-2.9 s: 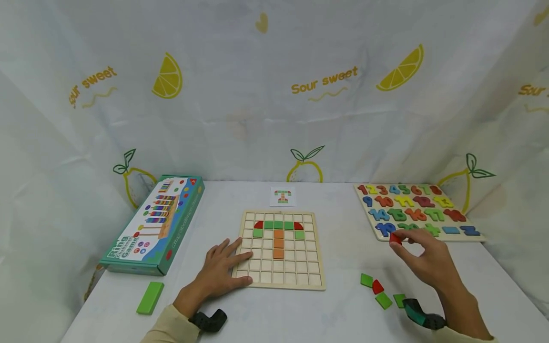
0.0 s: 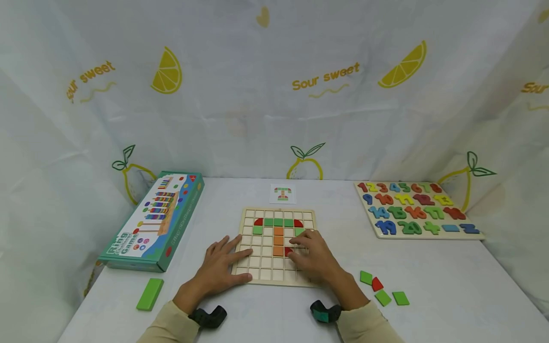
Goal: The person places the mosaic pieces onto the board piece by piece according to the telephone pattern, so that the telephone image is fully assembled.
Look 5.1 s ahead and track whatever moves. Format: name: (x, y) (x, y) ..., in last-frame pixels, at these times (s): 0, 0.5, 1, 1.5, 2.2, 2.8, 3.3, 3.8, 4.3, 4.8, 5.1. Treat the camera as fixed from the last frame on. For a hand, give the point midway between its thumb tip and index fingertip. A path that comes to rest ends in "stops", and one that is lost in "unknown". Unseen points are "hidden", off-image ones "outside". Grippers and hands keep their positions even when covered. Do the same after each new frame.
red quarter-circle tile: (377, 285) (377, 285) (377, 285) (377, 285) (377, 277) (375, 273) (382, 257) (372, 243) (330, 231) (288, 235) (272, 240)
right hand: (296, 251) (333, 244) (375, 254) (380, 271) (383, 275) (382, 276) (391, 259) (381, 245) (339, 233) (294, 238) (280, 241)

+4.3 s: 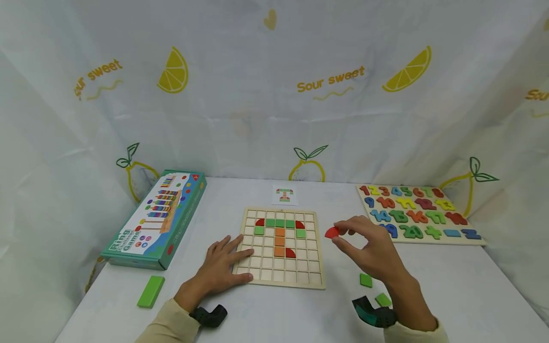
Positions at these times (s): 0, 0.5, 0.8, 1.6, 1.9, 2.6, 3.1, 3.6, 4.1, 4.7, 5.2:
red quarter-circle tile: (332, 232) (290, 236) (274, 240) (269, 250) stops
green square tile: (365, 280) (365, 280) (365, 280) (365, 280) (365, 280) (365, 280) (365, 280) (365, 280) (366, 279) (369, 270) (363, 251)
right hand: (341, 235) (296, 239) (282, 241) (275, 252) (275, 251) (321, 237) (363, 247) (371, 269) (370, 284) (374, 272) (368, 255)

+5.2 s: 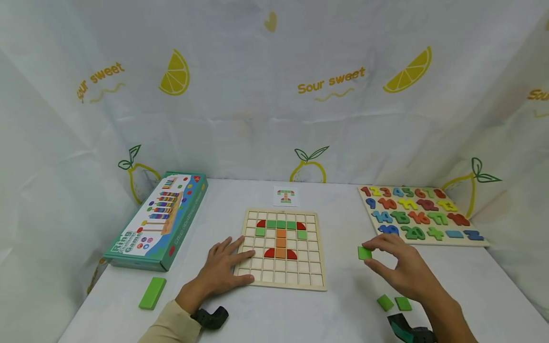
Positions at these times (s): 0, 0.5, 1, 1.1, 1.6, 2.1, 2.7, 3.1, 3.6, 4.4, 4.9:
green square tile: (365, 252) (334, 246) (306, 247) (303, 249) (294, 259) (291, 264) stops
right hand: (369, 256) (339, 249) (310, 251) (306, 253) (299, 262) (297, 267) (311, 259) (343, 258) (376, 275) (407, 305) (409, 301)

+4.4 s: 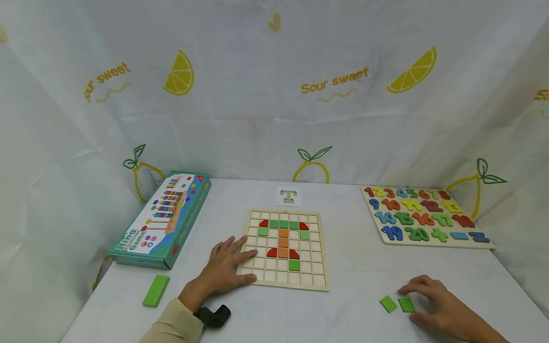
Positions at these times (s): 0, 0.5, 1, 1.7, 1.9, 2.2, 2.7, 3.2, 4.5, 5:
green square tile: (407, 305) (406, 297) (396, 272) (343, 247) (326, 245) (307, 246) (290, 250) (283, 261) stops
right hand: (410, 307) (413, 303) (400, 275) (349, 251) (331, 248) (313, 249) (294, 255) (288, 265) (346, 257) (380, 276)

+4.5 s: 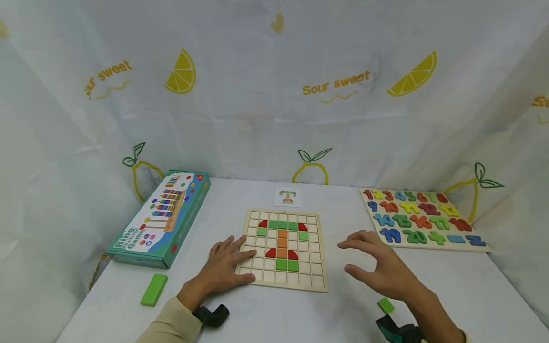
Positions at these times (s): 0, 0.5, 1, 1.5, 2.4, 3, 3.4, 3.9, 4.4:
green square tile: (386, 306) (386, 306) (386, 306) (384, 299) (375, 251) (321, 236) (294, 239) (275, 251) (271, 260)
right hand: (346, 258) (378, 277) (389, 301) (389, 305) (379, 255) (327, 240) (298, 244) (278, 256) (274, 264)

